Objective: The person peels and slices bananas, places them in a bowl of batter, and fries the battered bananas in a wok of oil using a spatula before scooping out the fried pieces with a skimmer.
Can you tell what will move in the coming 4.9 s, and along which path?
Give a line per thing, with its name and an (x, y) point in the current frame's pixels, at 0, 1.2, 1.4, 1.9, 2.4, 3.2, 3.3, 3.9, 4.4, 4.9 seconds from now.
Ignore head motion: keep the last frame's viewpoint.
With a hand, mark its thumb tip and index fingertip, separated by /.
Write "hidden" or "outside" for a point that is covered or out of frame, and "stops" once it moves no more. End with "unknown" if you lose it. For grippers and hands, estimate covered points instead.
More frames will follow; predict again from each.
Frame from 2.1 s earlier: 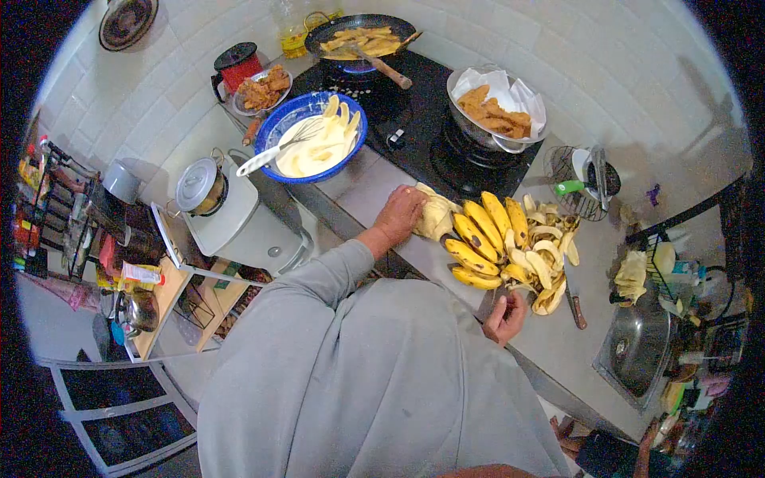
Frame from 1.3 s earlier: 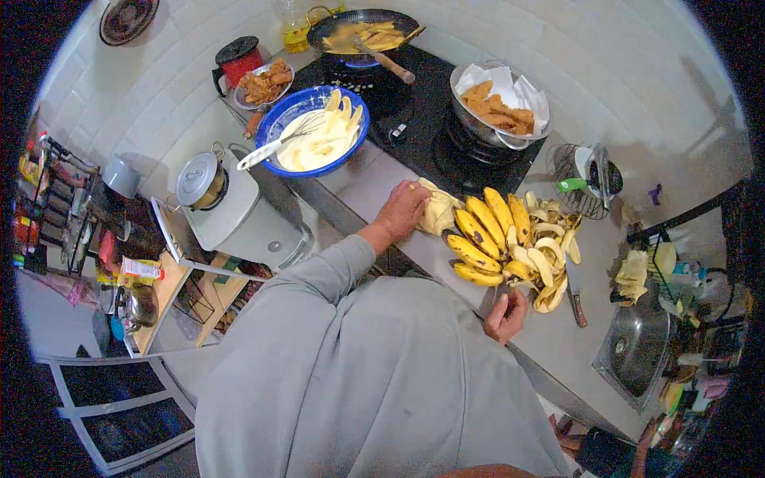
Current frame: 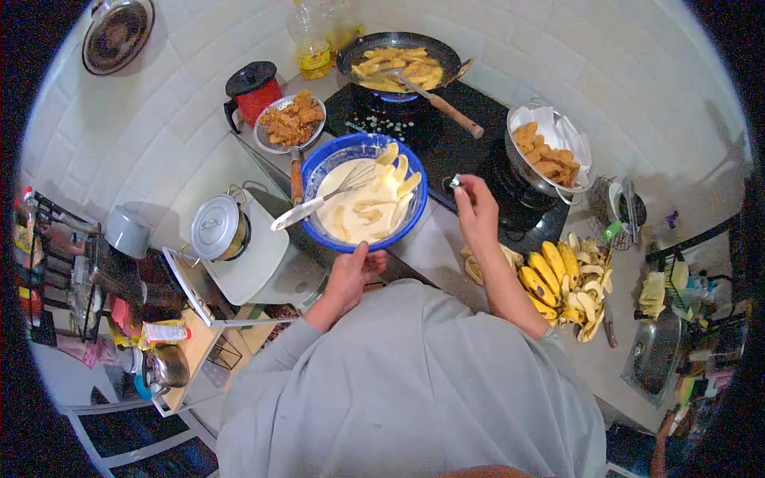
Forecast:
slotted metal spatula with wooden handle: (430, 98) (430, 98) (430, 98) (430, 98) (430, 98) (420, 92) (420, 88) (434, 82) (424, 89) (427, 83)
left hand: (362, 241)/(379, 254) (345, 254)/(358, 266) (344, 254)/(357, 264) (344, 253)/(362, 263) (349, 252)/(365, 261) (332, 270)/(337, 265) (324, 273)/(328, 269) (303, 291)/(308, 288) (299, 296)/(303, 293) (297, 297)/(301, 294)
right hand: (458, 191)/(460, 180) (391, 152)/(393, 145) (391, 149)/(400, 149) (400, 153)/(398, 141) (419, 150)/(407, 138) (457, 122)/(443, 98) (457, 115)/(442, 97) (486, 110)/(478, 91) (459, 103)/(452, 95) (465, 99)/(461, 93)

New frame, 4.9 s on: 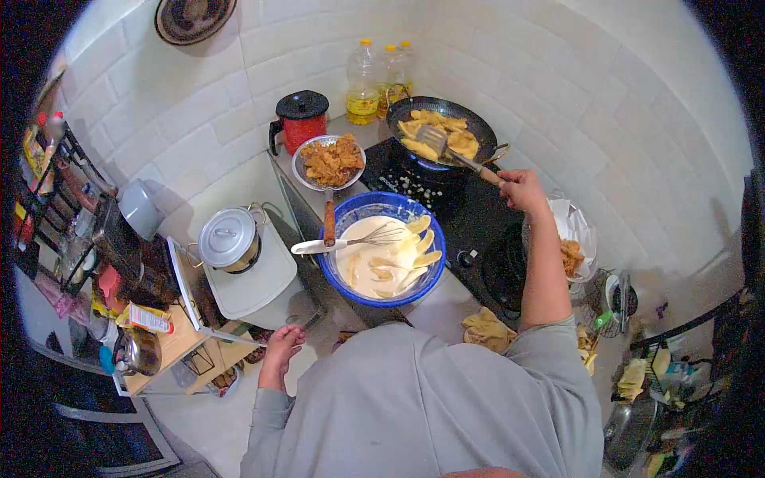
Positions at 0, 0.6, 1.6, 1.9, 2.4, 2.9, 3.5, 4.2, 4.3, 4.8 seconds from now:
slotted metal spatula with wooden handle: (466, 160) (467, 152) (483, 156) (490, 146) (474, 148) (474, 150) (468, 155) (463, 158) (463, 158) (470, 155)
right hand: (499, 185)/(496, 177) (506, 183)/(504, 173) (511, 175)/(509, 173) (512, 168)/(513, 164) (492, 160)/(495, 166) (499, 170)/(496, 163) (493, 163)/(485, 159) (484, 168)/(476, 165) (484, 168)/(474, 165) (494, 167)/(487, 164)

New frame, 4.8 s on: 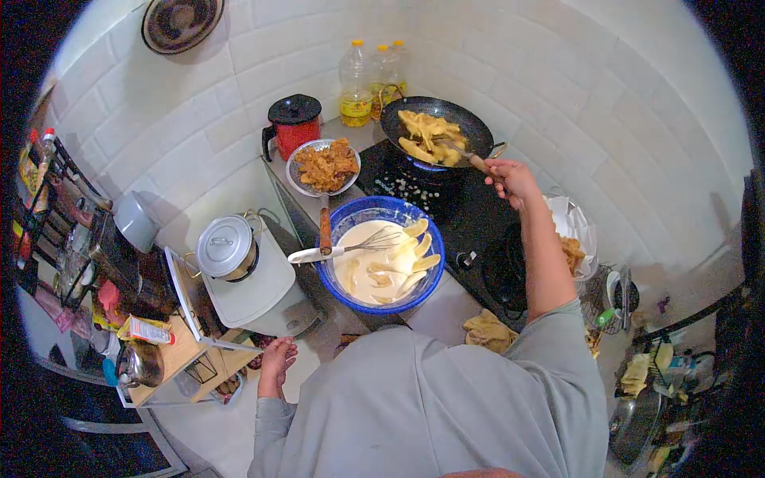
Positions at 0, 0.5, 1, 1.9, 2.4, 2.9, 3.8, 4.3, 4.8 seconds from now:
slotted metal spatula with wooden handle: (466, 155) (454, 154) (450, 153) (476, 137) (462, 148) (482, 148) (484, 150) (484, 133) (485, 133)
right hand: (492, 167)/(484, 164) (468, 169)/(464, 165) (469, 175)/(463, 170) (496, 165)/(490, 159) (481, 175)/(476, 165) (512, 175)/(502, 166) (506, 166)/(497, 160) (506, 155)/(501, 147) (502, 154)/(500, 146)

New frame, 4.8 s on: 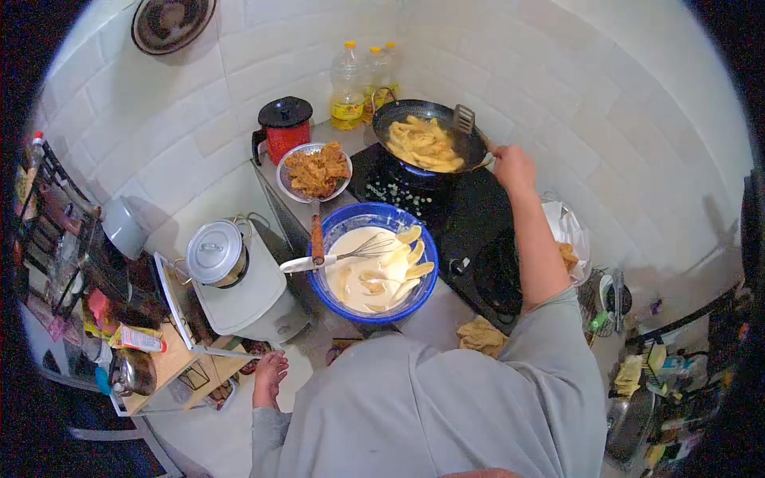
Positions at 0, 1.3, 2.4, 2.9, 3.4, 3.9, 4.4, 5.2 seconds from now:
slotted metal spatula with wooden handle: (480, 139) (460, 141) (472, 140) (474, 147) (469, 150) (479, 160) (485, 154) (496, 145)
right hand: (497, 161)/(495, 152) (482, 167)/(474, 162) (492, 166)/(483, 151) (496, 173)/(495, 171) (494, 176)/(488, 169) (518, 185)/(510, 180) (518, 183)/(518, 180) (519, 155)/(516, 152)

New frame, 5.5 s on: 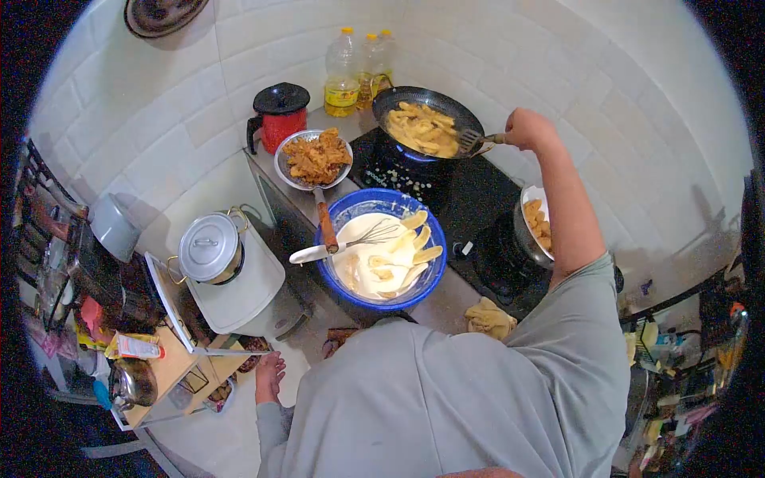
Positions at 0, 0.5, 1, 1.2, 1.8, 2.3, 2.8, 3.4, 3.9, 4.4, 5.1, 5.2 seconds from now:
slotted metal spatula with wooden handle: (493, 139) (477, 155) (489, 152) (486, 150) (488, 155) (487, 162) (484, 155) (471, 156) (500, 139) (489, 151) (460, 136) (456, 140)
left hand: (276, 355)/(277, 354) (270, 354)/(272, 353) (279, 349)/(281, 349) (277, 355)/(279, 354) (279, 363)/(280, 363) (277, 366)/(278, 365) stops
right hand: (507, 141)/(516, 141) (506, 163)/(505, 160) (516, 174)/(515, 167) (512, 174)/(512, 167) (515, 180)/(515, 171) (515, 191)/(513, 179) (525, 190)/(514, 178) (514, 189)/(503, 177) (537, 172)/(527, 162) (528, 178)/(509, 165) (490, 161)/(479, 152) (488, 164)/(470, 148)

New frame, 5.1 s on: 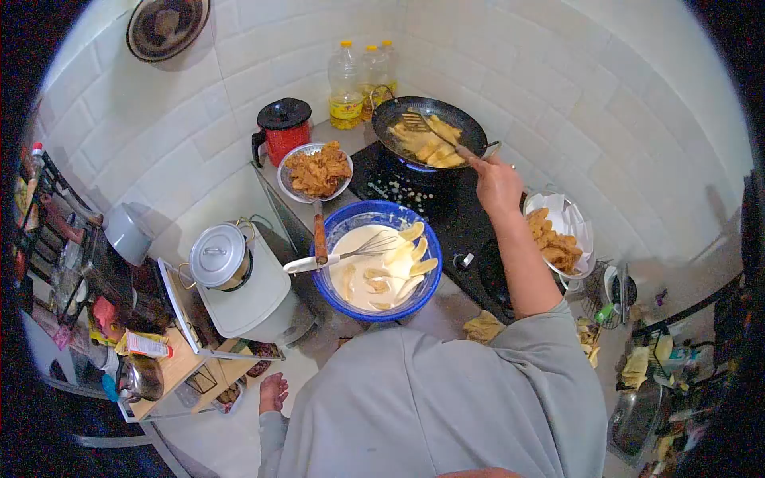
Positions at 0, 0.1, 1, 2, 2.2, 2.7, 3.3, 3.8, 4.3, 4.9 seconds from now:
slotted metal spatula with wooden handle: (453, 145) (449, 149) (461, 145) (489, 146) (481, 158) (485, 153) (485, 150) (475, 139) (474, 134) (456, 138)
right hand: (485, 169)/(473, 160) (484, 173)/(464, 157) (496, 175)/(474, 155) (534, 175)/(521, 166) (526, 178)/(512, 172) (532, 181)/(516, 170) (527, 175)/(511, 166) (505, 160)/(496, 152) (501, 158)/(494, 148) (485, 157)/(467, 145)

